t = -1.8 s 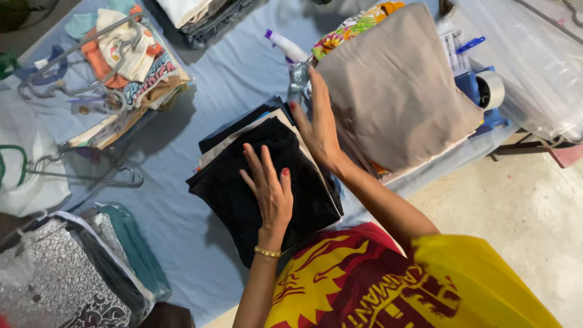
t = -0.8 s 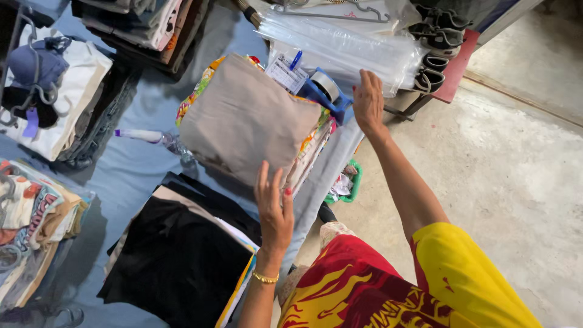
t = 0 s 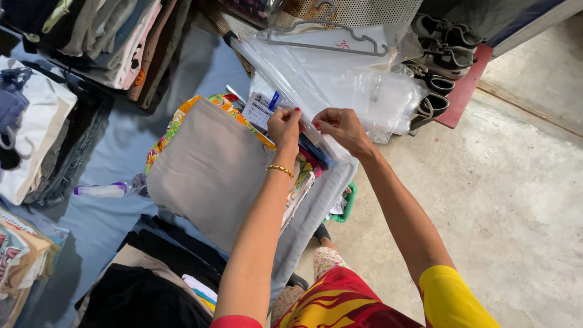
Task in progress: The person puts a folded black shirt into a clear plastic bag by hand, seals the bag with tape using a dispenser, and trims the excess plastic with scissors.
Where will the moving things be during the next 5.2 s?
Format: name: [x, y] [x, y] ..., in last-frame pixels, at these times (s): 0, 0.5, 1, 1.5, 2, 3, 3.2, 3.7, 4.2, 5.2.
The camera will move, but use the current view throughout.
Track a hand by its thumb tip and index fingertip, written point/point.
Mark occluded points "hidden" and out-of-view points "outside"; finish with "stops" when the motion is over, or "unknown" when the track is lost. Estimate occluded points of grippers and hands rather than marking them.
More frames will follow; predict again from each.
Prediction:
clear plastic bag: [291, 91] [299, 100] [300, 96] [299, 88] [301, 81] [299, 96] [283, 107] [270, 115] [204, 160] [169, 297]
left hand: [299, 107]/[297, 113] [289, 117]/[284, 119] [293, 115]/[281, 110] [309, 121]/[306, 114] [306, 92]/[312, 94] [252, 78]/[260, 84] [240, 74]/[244, 76] [215, 84]/[216, 86] [109, 188]/[108, 179] outside
right hand: [317, 127]/[317, 124] [350, 74]/[348, 77] [341, 112]/[349, 94] [342, 98]/[342, 92] [318, 108]/[318, 96] [332, 105]/[324, 93] [335, 94]/[326, 76] [315, 147]/[327, 103] [354, 74]/[353, 73] [132, 323]/[70, 311]

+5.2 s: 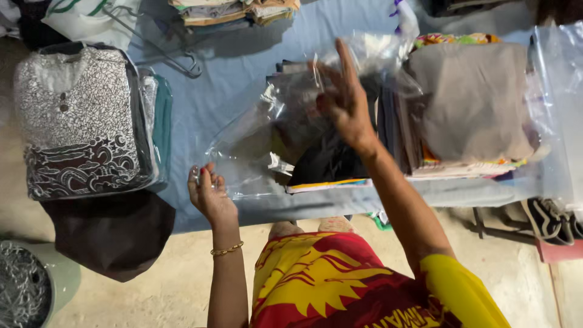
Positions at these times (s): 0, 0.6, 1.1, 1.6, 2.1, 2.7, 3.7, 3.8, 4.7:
clear plastic bag: [305, 123] [330, 115] [339, 116] [328, 111] [333, 121] [322, 132] [322, 143] [320, 140] [261, 202]
left hand: [203, 171]/[196, 167] [309, 150]/[313, 150] [299, 153]/[290, 147] [338, 155]/[337, 150] [338, 144]/[321, 148] [354, 166]/[354, 162] [319, 158]/[320, 162] [329, 182]/[329, 185] [310, 218]/[312, 218]
right hand: [325, 103]/[345, 43] [333, 195]/[366, 192] [366, 152]/[365, 143] [354, 153]/[361, 146] [356, 137]/[370, 140] [364, 153]/[358, 146] [335, 186]/[325, 175] [315, 169]/[307, 147] [319, 90]/[311, 62]

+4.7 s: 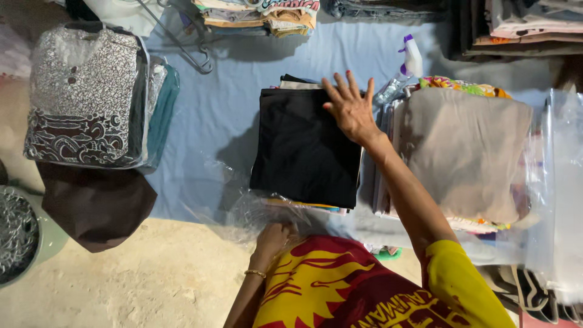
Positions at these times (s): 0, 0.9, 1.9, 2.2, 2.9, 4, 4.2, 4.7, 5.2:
stack of folded clothes with black top: [308, 146] [308, 147] [302, 158] [306, 168] [294, 141] [289, 139] stops
clear plastic bag: [246, 205] [239, 232] [217, 105] [237, 82] [189, 117] [189, 117] [189, 117] [189, 117] [222, 107]
left hand: [290, 231]/[292, 232] [315, 221]/[308, 208] [278, 109]/[280, 112] [305, 113]/[303, 113] [244, 142]/[253, 140] [267, 124]/[253, 90] [257, 157]/[242, 118] [230, 131]/[220, 99] [132, 83]/[150, 77]
right hand: [324, 112]/[322, 83] [310, 88]/[327, 105] [322, 218]/[320, 214] [282, 232]/[276, 227] [337, 131]/[342, 122] [281, 145]/[294, 116] [254, 184]/[260, 152] [282, 170]/[291, 141] [234, 37]/[230, 32]

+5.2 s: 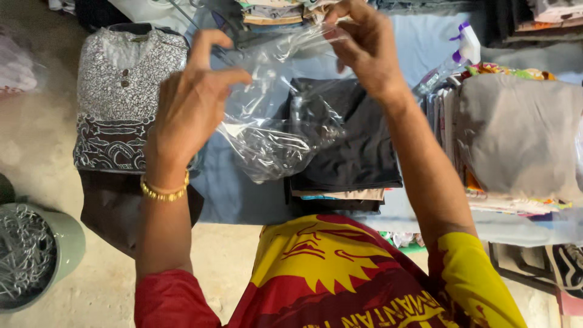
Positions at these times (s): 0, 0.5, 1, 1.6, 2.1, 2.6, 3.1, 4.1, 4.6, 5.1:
clear plastic bag: [282, 105] [324, 22] [325, 13] [320, 47] [329, 54] [338, 52] [352, 51] [348, 56] [351, 42] [348, 38]
left hand: [221, 87]/[242, 80] [220, 7]/outside [261, 70]/[259, 43] [286, 88]/[263, 54] [290, 93]/[266, 61] [285, 107]/[273, 78] [282, 132]/[279, 110] [383, 113]/[391, 87] [382, 111]/[389, 88] [370, 103]/[373, 97]
right hand: [328, 31]/[324, 25] [437, 5]/outside [423, 49]/[413, 26] [377, 86]/[384, 73] [379, 103]/[382, 100] [379, 121]/[379, 122] [382, 127]/[376, 127] [383, 94]/[390, 93] [376, 76]/[384, 75] [377, 85]/[380, 72]

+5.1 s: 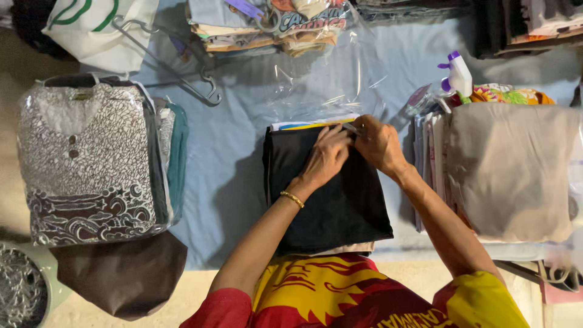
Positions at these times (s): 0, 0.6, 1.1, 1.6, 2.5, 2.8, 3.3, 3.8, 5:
clear plastic bag: [323, 82] [319, 87] [313, 93] [306, 97] [313, 104] [317, 104] [323, 109] [330, 109] [322, 106]
left hand: [350, 152]/[353, 145] [299, 111]/[305, 102] [261, 140]/[253, 131] [262, 133]/[255, 138] [294, 166]/[297, 159] [373, 194]/[379, 163] [369, 194]/[370, 164] [303, 180]/[317, 169] [267, 155]/[267, 148]
right hand: [357, 138]/[358, 124] [341, 141]/[342, 138] [338, 152]/[332, 137] [266, 186]/[262, 155] [390, 146]/[388, 133] [372, 145]/[375, 131] [377, 164]/[377, 158] [376, 167]/[377, 161] [367, 154]/[364, 153]

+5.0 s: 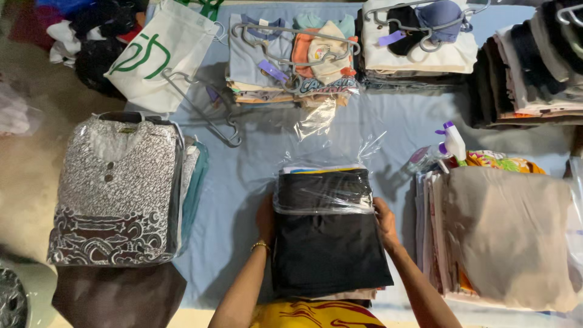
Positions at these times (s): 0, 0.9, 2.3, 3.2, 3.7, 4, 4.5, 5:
stack of folded clothes with black top: [328, 232] [328, 232] [328, 232] [328, 232] [328, 232] [333, 228] [340, 231] [333, 233]
clear plastic bag: [328, 157] [332, 160] [339, 182] [329, 198] [329, 195] [332, 195] [340, 196] [331, 197]
left hand: [272, 198]/[273, 191] [280, 215]/[280, 206] [280, 208]/[284, 199] [264, 224]/[269, 212] [277, 220]/[276, 212] [282, 214]/[281, 209] [274, 248]/[276, 234] [270, 215]/[273, 205]
right hand: [369, 205]/[366, 203] [363, 222]/[356, 221] [385, 225]/[387, 224] [380, 246]/[377, 223] [365, 244]/[362, 233] [360, 245]/[355, 236] [379, 265]/[381, 247] [380, 232]/[382, 211]

